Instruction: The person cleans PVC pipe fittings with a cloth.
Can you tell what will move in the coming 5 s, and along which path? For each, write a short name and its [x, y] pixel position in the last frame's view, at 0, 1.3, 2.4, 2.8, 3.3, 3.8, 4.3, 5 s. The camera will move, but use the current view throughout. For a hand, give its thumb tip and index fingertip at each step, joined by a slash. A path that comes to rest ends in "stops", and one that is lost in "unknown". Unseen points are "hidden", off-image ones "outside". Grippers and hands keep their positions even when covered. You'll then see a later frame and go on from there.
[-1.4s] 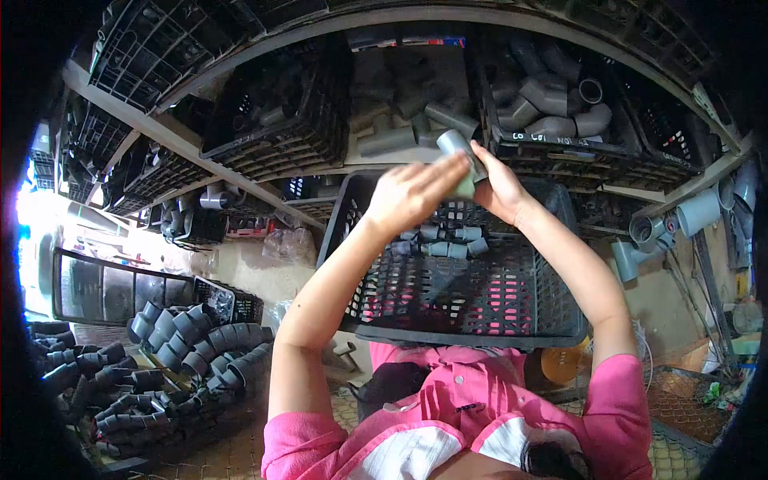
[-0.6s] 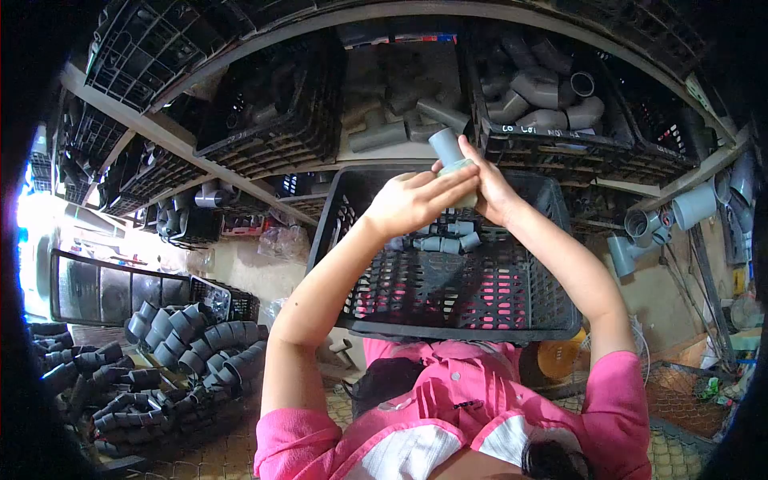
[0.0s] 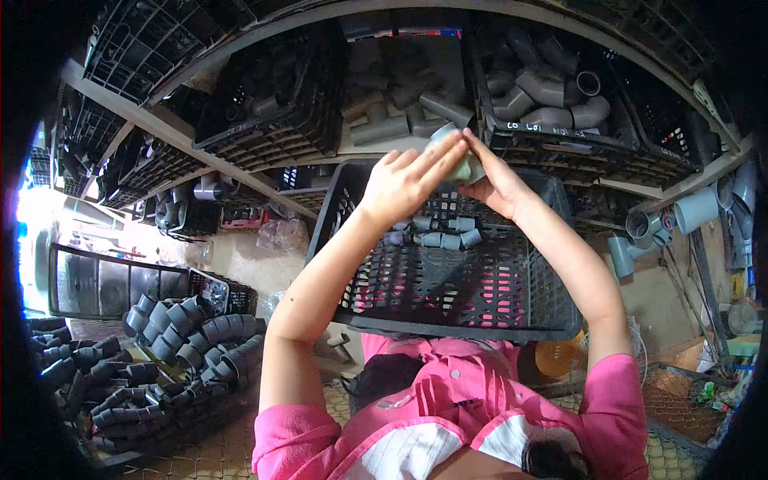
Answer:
green cloth: [458, 168] [475, 180] [471, 184] [470, 178] [475, 174] [453, 153] [451, 156] [471, 174]
large grey PVC tee fitting: [457, 149] [461, 152] [458, 156] [460, 154] [463, 155] [475, 174] [474, 167] [461, 145]
left hand: [437, 176]/[466, 146] [455, 202]/[493, 188] [455, 205]/[488, 190] [453, 201]/[487, 185] [454, 200]/[491, 180] [433, 176]/[465, 145] [428, 181]/[460, 149] [442, 191]/[480, 163]

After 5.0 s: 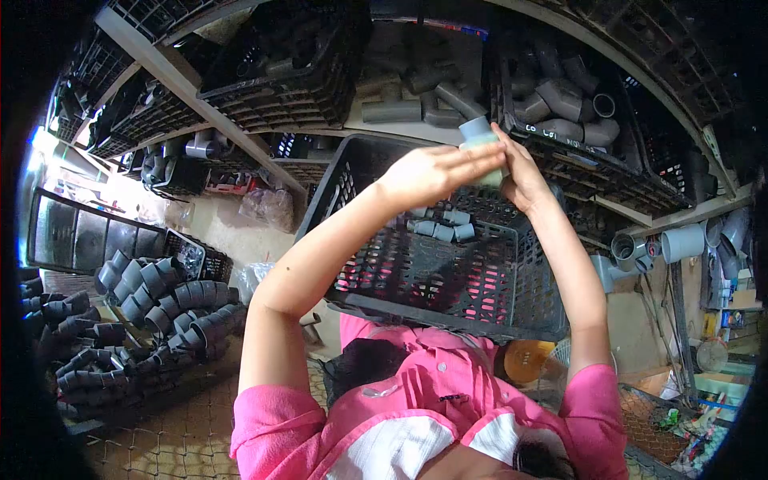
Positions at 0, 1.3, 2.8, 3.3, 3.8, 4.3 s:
green cloth: [486, 166] [470, 138] [470, 136] [469, 154] [471, 139] [467, 147]
large grey PVC tee fitting: [479, 137] [490, 164] [490, 146] [487, 137] [490, 130] [492, 130]
left hand: [454, 178]/[498, 157] [452, 162]/[487, 131] [437, 146]/[473, 112] [447, 169]/[476, 142] [445, 150]/[464, 128] [450, 156]/[464, 132]
right hand: [499, 123]/[474, 132] [496, 131]/[475, 131] [469, 161]/[475, 132] [480, 157]/[484, 120] [483, 148]/[494, 111] [490, 149]/[498, 112]

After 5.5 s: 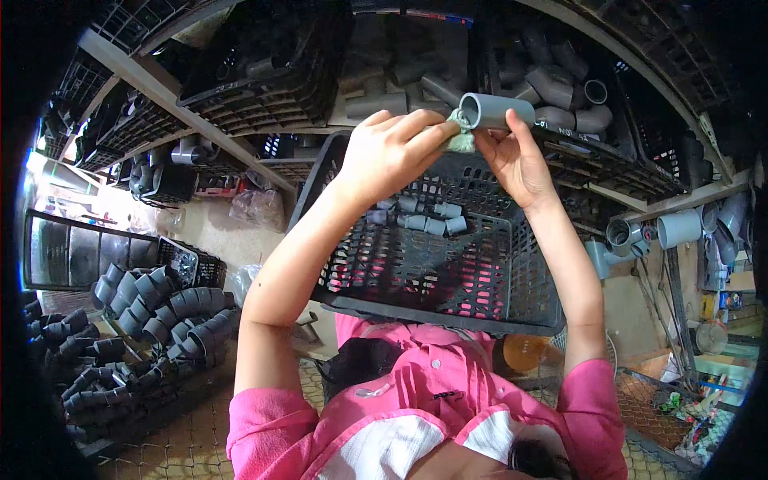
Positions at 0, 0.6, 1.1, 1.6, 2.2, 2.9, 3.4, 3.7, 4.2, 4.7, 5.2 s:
green cloth: [460, 137] [374, 172] [371, 164] [367, 156] [260, 74] [261, 78] stops
large grey PVC tee fitting: [497, 113] [465, 133] [399, 79] stops
bunch of small grey PVC fittings: [422, 217] [422, 217] [422, 217] [422, 217] [422, 217] [396, 215] [412, 224] [410, 226] [413, 225] [433, 209] [425, 222]
black rubber strap: hidden hidden hidden hidden hidden hidden hidden hidden hidden [421, 181] [413, 160]
left hand: [437, 146]/[452, 125] [367, 181]/[360, 166] [393, 213]/[394, 206] [370, 140]/[370, 128] [258, 64]/[243, 49] [248, 103]/[265, 132] outside/[357, 473] [363, 425]/[387, 408] [414, 214]/[422, 175] [422, 189]/[409, 197] [430, 163]/[418, 182]
right hand: [510, 112]/[489, 107] [466, 137]/[467, 120] [396, 88]/[410, 72] [395, 83]/[411, 61] [388, 99]/[394, 83] [424, 243]/[423, 214] [429, 232]/[434, 226] [409, 214]/[427, 217] [426, 216]/[419, 191] [451, 212]/[449, 188] [433, 201]/[432, 211]

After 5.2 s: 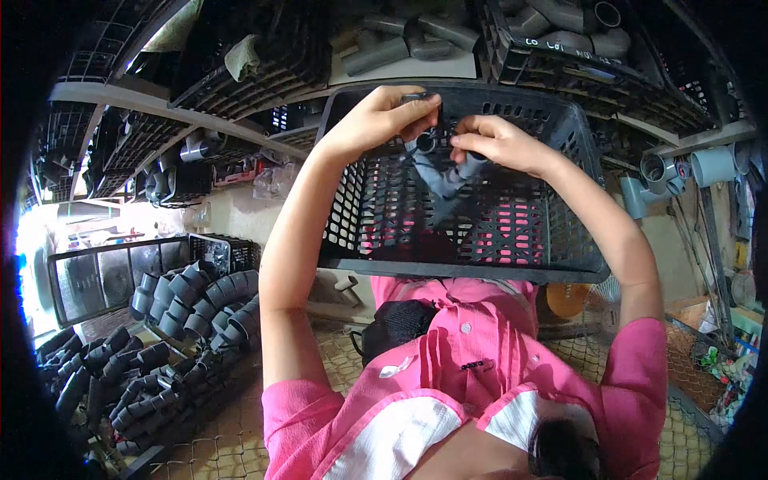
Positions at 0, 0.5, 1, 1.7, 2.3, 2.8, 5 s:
bunch of small grey PVC fittings: [444, 166] [444, 165] [474, 144] [483, 137] [481, 141] [484, 147] [457, 149]
black rubber strap: [420, 101] [424, 72] [457, 71] [404, 72] [242, 168] [214, 184] [592, 220]
left hand: [438, 100]/[430, 123] [400, 61]/[384, 49] [443, 118]/[438, 104] [349, 78]/[351, 79] [160, 136]/[178, 115] [140, 155]/[152, 163] [595, 247]/[614, 222]
right hand: [450, 142]/[452, 153] [451, 131]/[457, 149] [479, 97]/[478, 117] [498, 87]/[500, 103] [488, 100]/[485, 109] [481, 115]/[479, 115] unknown

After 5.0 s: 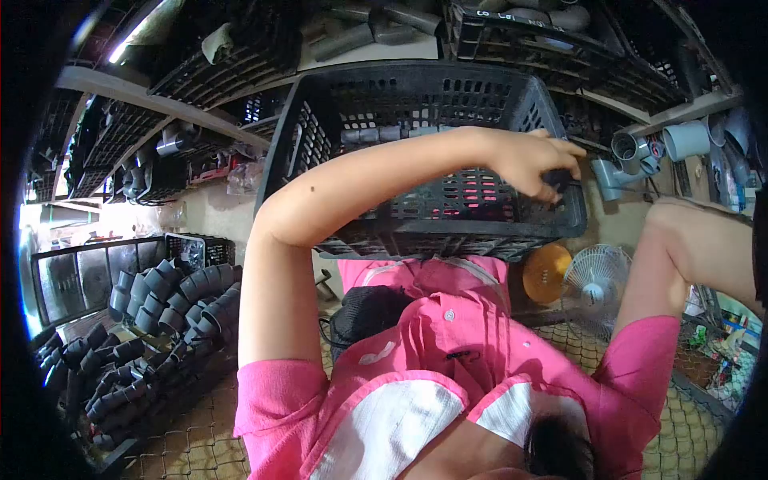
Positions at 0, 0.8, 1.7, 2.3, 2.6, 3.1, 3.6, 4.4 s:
green cloth: [217, 44] [217, 44] [217, 44] [217, 44] [217, 44] [217, 44] [422, 55] [434, 105]
black rubber strap: [557, 180] hidden [159, 249] [292, 310] [318, 282] stops

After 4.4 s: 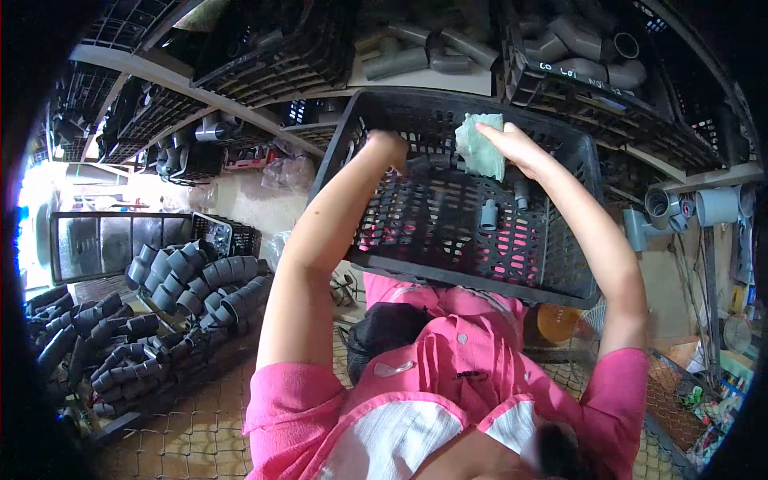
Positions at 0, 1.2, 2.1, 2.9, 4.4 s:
green cloth: [481, 145] [489, 102] [471, 85] [489, 96] [511, 83]
small grey PVC fitting: [408, 167] [475, 76] [456, 72] [478, 77] [503, 89]
left hand: [398, 174]/[393, 158] [469, 70]/[460, 75] [440, 54]/[451, 62] [464, 72]/[453, 75] [505, 129]/[455, 100]
right hand: [475, 126]/[475, 137] [498, 88]/[496, 77] [464, 108]/[481, 76] [474, 105]/[477, 87] [508, 96]/[513, 81]

